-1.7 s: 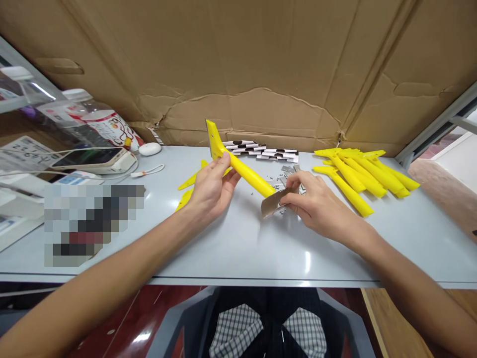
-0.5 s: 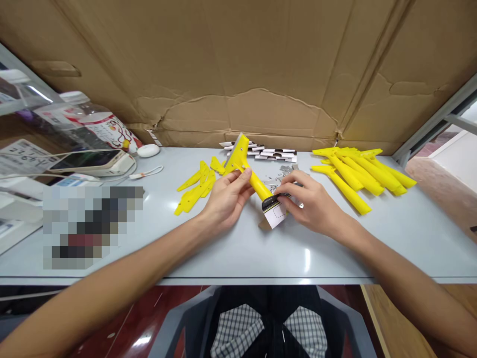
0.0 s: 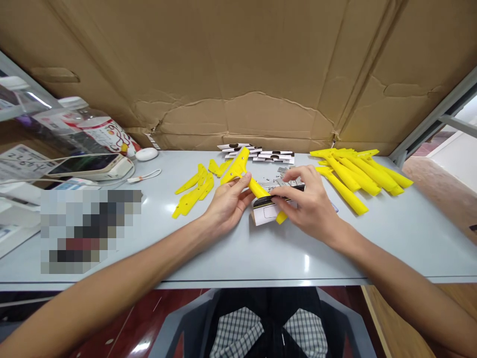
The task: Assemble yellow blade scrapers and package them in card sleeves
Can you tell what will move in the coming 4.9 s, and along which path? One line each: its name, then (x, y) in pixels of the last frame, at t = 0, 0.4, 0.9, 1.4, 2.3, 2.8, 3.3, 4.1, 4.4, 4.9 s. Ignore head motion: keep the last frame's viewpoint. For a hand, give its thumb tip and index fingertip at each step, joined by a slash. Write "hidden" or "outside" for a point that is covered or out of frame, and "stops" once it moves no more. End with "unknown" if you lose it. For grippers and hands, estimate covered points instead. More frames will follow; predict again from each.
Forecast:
assembled yellow scraper: (255, 186) (250, 181) (252, 181) (256, 182) (273, 192) (272, 190) (265, 188) (277, 214) (278, 217) (277, 223)
black and white card sleeve: (268, 208) (268, 199) (269, 207) (270, 195) (267, 178) (258, 167) (249, 157) (265, 183) (267, 186) (270, 192)
left hand: (252, 172)/(251, 175) (249, 169)/(247, 173) (251, 170)/(242, 171) (257, 172)/(255, 177) (264, 186)/(250, 170) (259, 180)/(245, 157) (242, 167)/(229, 153) (261, 196)/(266, 185) (263, 199)/(263, 190) (263, 203)/(266, 195)
right hand: (278, 194)/(272, 194) (278, 192)/(284, 177) (273, 196)/(284, 172) (273, 196)/(281, 186) (275, 203)/(285, 175) (277, 199)/(283, 178) (273, 211)/(274, 188) (281, 220)/(269, 196) (281, 223)/(266, 201) (279, 226)/(265, 209)

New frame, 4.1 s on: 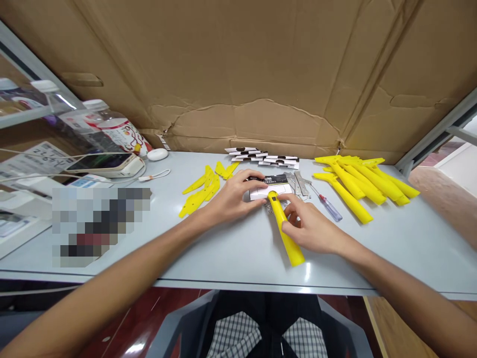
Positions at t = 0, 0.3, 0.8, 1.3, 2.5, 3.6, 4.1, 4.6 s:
assembled yellow scraper: (281, 219) (282, 222) (281, 228) (280, 227) (282, 227) (215, 180) hidden hidden
black and white card sleeve: (270, 187) (272, 190) (275, 196) (275, 195) (276, 197) (221, 155) hidden hidden
left hand: (266, 199)/(271, 189) (268, 203)/(268, 194) (268, 207)/(270, 199) (266, 208)/(270, 199) (290, 224)/(273, 208) (222, 172)/(221, 164) unknown
right hand: (284, 224)/(274, 200) (284, 228)/(270, 205) (282, 231)/(269, 213) (278, 231)/(269, 214) (299, 244)/(300, 220) (299, 245)/(299, 222) stops

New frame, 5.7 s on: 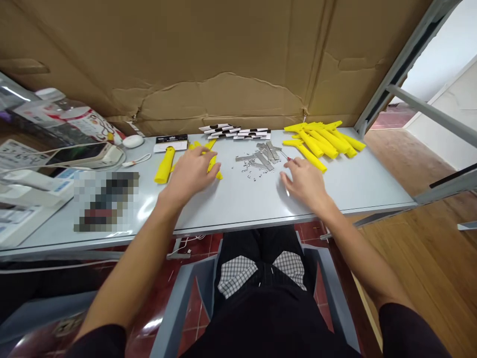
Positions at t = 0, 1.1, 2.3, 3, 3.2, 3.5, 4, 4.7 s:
small clear-handled screwdriver: (288, 159) (304, 111) hidden (274, 147) (280, 150) (285, 151) hidden hidden
yellow T-shaped scraper handle: hidden (306, 153) (277, 143) (249, 170) stops
steel scraper blade: hidden hidden hidden hidden hidden (269, 149) (269, 149) (258, 135)
right hand: (284, 173)/(285, 169) (303, 116)/(301, 119) (278, 141)/(276, 147) (266, 147)/(266, 153) (277, 150)/(275, 153) (293, 153)/(291, 156) (275, 152)/(281, 154) (276, 142)/(275, 145)

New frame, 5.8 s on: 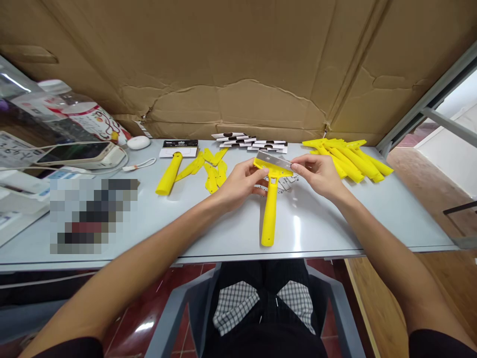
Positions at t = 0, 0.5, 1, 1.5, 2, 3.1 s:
steel scraper blade: (274, 160) (273, 164) (273, 166) (272, 166) stops
right hand: (290, 166)/(288, 166) (289, 166)/(288, 168) (285, 170)/(287, 172) stops

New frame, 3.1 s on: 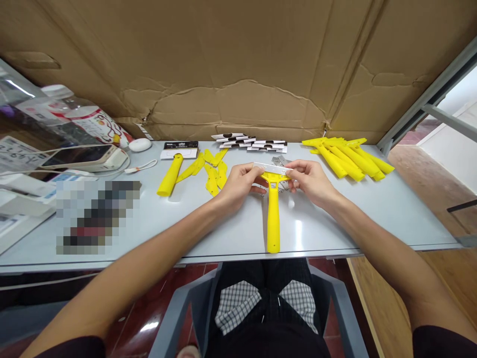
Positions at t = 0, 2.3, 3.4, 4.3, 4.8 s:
yellow T-shaped scraper handle: (274, 208) (283, 199) (282, 200) stops
steel scraper blade: (271, 169) (281, 164) (281, 165) stops
flat yellow clamp plate: hidden (222, 177) (241, 147) (274, 166) (271, 157)
left hand: (268, 168)/(271, 174) (229, 186)/(230, 180) (244, 158)/(244, 134) (261, 163)/(259, 160) (257, 159)/(255, 155)
right hand: (283, 172)/(282, 170) (291, 167)/(292, 162) stops

